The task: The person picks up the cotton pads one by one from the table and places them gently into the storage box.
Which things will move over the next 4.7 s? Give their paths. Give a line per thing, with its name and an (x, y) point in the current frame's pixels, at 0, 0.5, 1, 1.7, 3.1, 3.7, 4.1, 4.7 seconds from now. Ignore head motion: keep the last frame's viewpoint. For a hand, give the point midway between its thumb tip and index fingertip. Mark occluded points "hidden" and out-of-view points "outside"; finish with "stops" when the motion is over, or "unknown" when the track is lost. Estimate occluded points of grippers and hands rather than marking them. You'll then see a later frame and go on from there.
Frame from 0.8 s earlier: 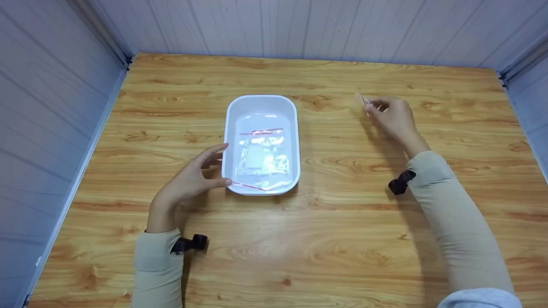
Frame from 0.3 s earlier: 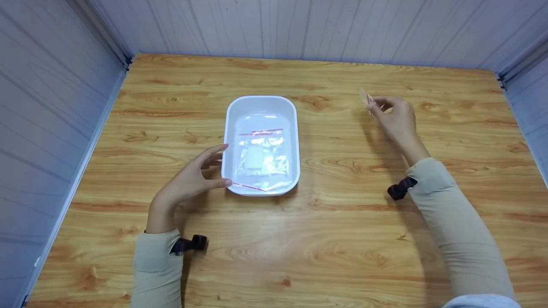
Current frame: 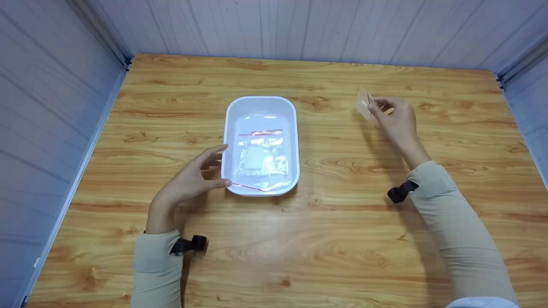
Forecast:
cotton pad in a clear zip bag: (364, 105) (358, 110) (348, 112) (330, 110) (295, 104) (279, 108) (272, 112) (266, 113)
right hand: (367, 100) (365, 103) (354, 107) (339, 105) (305, 102) (288, 108) (279, 111) (273, 111)

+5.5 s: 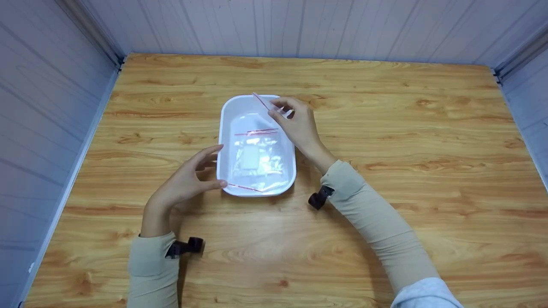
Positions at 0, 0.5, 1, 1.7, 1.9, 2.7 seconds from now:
cotton pad in a clear zip bag: (258, 111) (257, 117) (258, 145) stops
right hand: (266, 106) (265, 108) (267, 109) (279, 114) (281, 116) (298, 133)

